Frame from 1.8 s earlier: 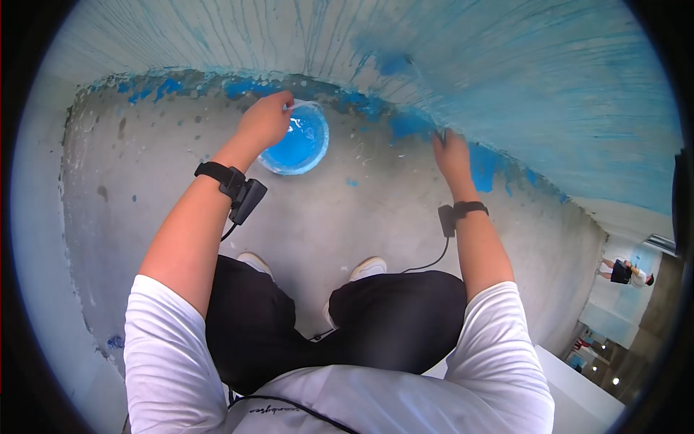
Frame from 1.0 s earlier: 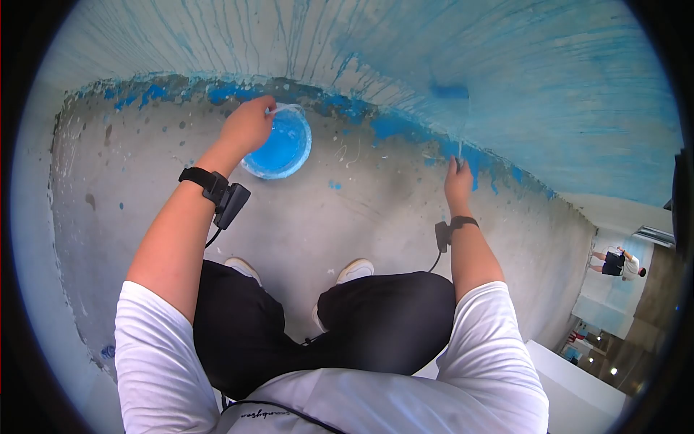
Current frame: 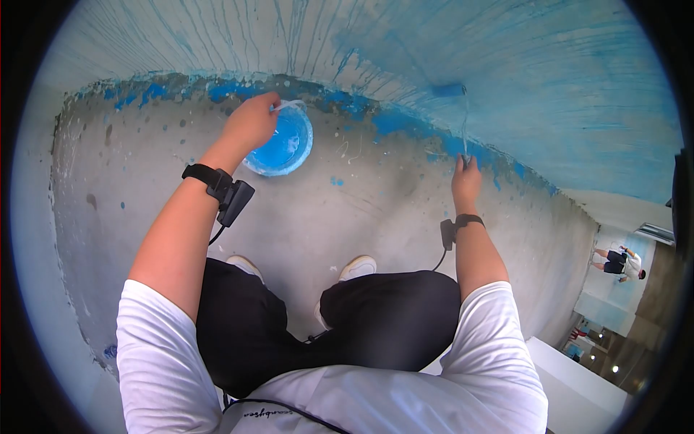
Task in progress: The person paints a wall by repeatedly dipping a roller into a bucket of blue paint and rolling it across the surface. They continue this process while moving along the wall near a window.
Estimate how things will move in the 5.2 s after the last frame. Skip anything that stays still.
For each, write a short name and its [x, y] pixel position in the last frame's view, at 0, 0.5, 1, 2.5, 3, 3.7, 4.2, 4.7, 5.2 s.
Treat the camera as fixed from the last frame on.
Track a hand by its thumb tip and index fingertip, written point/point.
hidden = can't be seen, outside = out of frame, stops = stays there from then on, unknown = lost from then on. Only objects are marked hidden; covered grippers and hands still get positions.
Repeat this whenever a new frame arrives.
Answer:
small blue paint roller: [464, 119] [384, 78] [449, 122] [359, 80] [439, 123] [439, 126] [369, 100] [369, 105] [303, 143]
left hand: [277, 110]/[276, 108] [273, 111]/[272, 108] [275, 110]/[275, 109] [271, 111]/[269, 108] [274, 112]/[274, 110] [281, 113]/[278, 111] [277, 116]/[275, 114] [263, 105]/[260, 104] [266, 105]/[262, 102]
right hand: [459, 156]/[464, 162] [411, 117]/[425, 116] [452, 158]/[458, 164] [384, 113]/[399, 118] [444, 155]/[452, 162] [444, 156]/[450, 162] [394, 124]/[406, 127] [389, 140]/[394, 150] [337, 160]/[348, 169]

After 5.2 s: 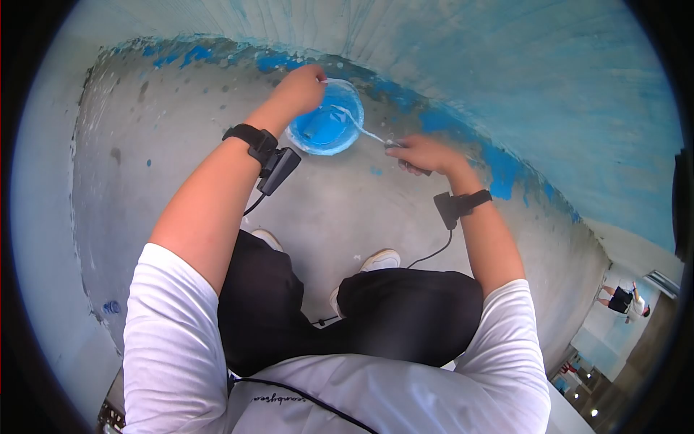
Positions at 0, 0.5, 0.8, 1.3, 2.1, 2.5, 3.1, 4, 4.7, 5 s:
small blue paint roller: [356, 126] [342, 129] [340, 127] [341, 127] [349, 121] [357, 122] [365, 128] [446, 113] [462, 113] [429, 94]
right hand: [389, 150]/[396, 160] [361, 153]/[371, 164] [360, 152]/[370, 164] [359, 152]/[369, 163] [387, 148]/[391, 138] [396, 152]/[395, 149] [404, 160]/[406, 167] [463, 147]/[471, 146] [475, 150]/[482, 156] [453, 126]/[463, 131]

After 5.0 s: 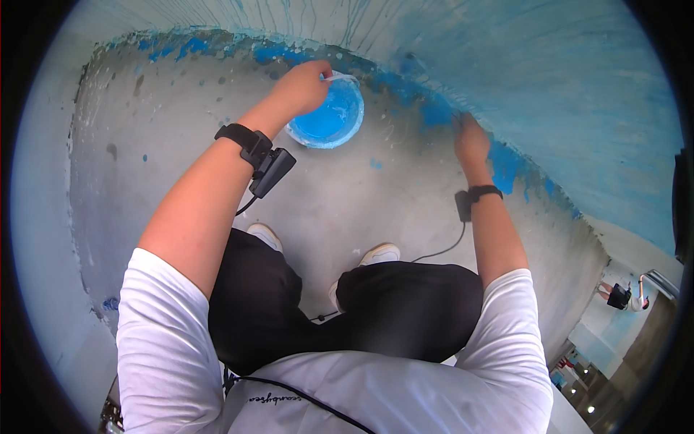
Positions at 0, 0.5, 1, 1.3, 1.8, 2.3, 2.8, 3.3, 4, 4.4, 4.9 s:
small blue paint roller: [432, 87] [467, 116] [453, 106] [407, 69] [471, 106] [411, 45] [415, 54] [495, 133] [490, 128] [465, 109] [465, 117]
left hand: [326, 81]/[322, 78] [331, 80]/[328, 77] [332, 81]/[330, 80] [331, 84]/[327, 83] [333, 85]/[331, 83] [331, 84]/[329, 81] [336, 84]/[334, 82] [337, 84]/[334, 82] [335, 82]/[333, 81] [337, 83]/[335, 83] [315, 80]/[317, 74]
right hand: [456, 120]/[466, 125] [482, 149]/[489, 154] [472, 134]/[482, 140] [441, 104]/[453, 107] [479, 146]/[486, 153] [436, 96]/[448, 103] [445, 101]/[458, 107] [494, 167]/[498, 175] [500, 162]/[506, 167] [491, 141]/[496, 141] [445, 117]/[448, 120]

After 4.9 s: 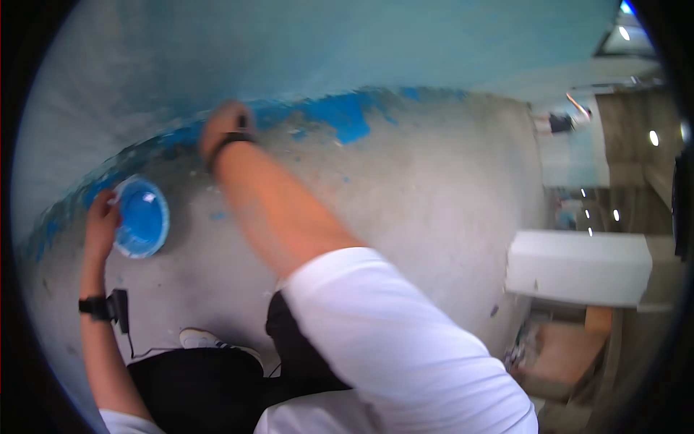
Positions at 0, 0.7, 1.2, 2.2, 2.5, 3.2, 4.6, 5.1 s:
small blue paint roller: [241, 119] [201, 112] [169, 139] [118, 163] [116, 173] [133, 172] [114, 247] [124, 236]
right hand: [222, 138]/[228, 137] [189, 124]/[193, 124] [222, 138]/[227, 131] [189, 124]/[191, 129] [180, 136]/[182, 142] [196, 145]/[200, 151] [204, 211]/[203, 218] [186, 213]/[196, 222]

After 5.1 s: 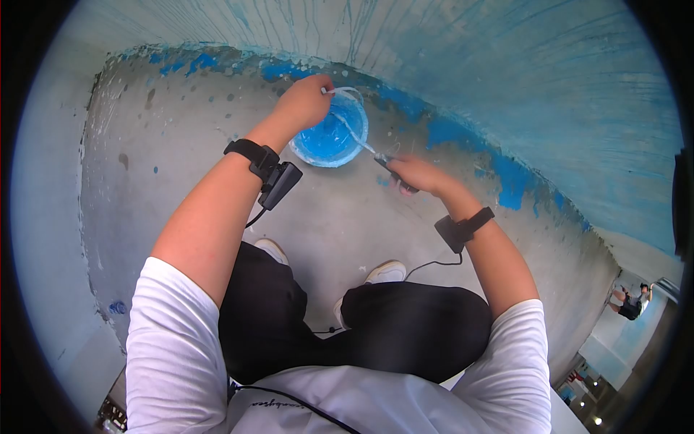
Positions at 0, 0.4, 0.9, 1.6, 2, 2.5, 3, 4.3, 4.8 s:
small blue paint roller: [357, 139] [350, 127] [356, 128] [361, 132] [357, 125] [366, 141] stops
left hand: [330, 93]/[328, 92] [334, 92]/[333, 91] [332, 94]/[329, 91] [331, 95]/[327, 93] [323, 104]/[321, 97] [182, 20]/[194, 14] unknown
right hand: [390, 164]/[388, 177] [379, 148]/[381, 151] [398, 150]/[402, 143] [407, 157]/[411, 147] [389, 149]/[396, 142] [552, 299]/[554, 285] unknown

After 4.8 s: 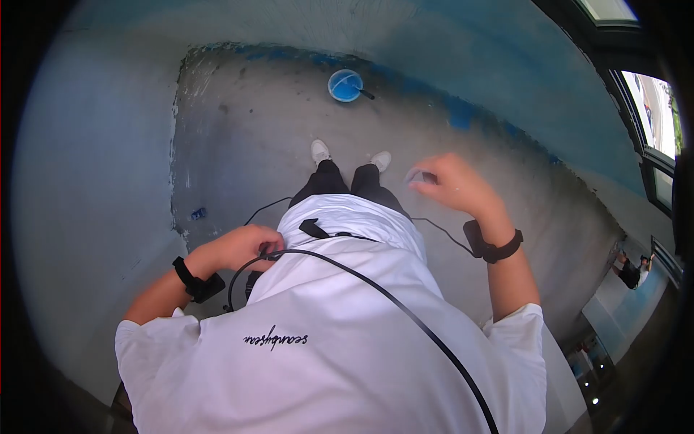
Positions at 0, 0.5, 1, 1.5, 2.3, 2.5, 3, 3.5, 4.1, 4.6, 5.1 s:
left hand: [276, 267]/[276, 255] [286, 255]/[285, 247] [305, 244]/[306, 240] [357, 223]/[354, 219] [274, 190]/[272, 187] [236, 223]/[239, 219] [246, 290]/[263, 258] [261, 293]/[247, 282] [261, 283]/[250, 271] [266, 279]/[266, 250] [264, 275]/[266, 251]
right hand: [418, 188]/[418, 180] [442, 175]/[442, 167] [486, 186]/[487, 181] [509, 199]/[508, 199] [505, 187]/[503, 187] [508, 188]/[506, 187] [500, 184]/[498, 183] [493, 181]/[491, 179] [488, 176]/[486, 176] [485, 173]/[484, 173] [482, 172]/[482, 171]

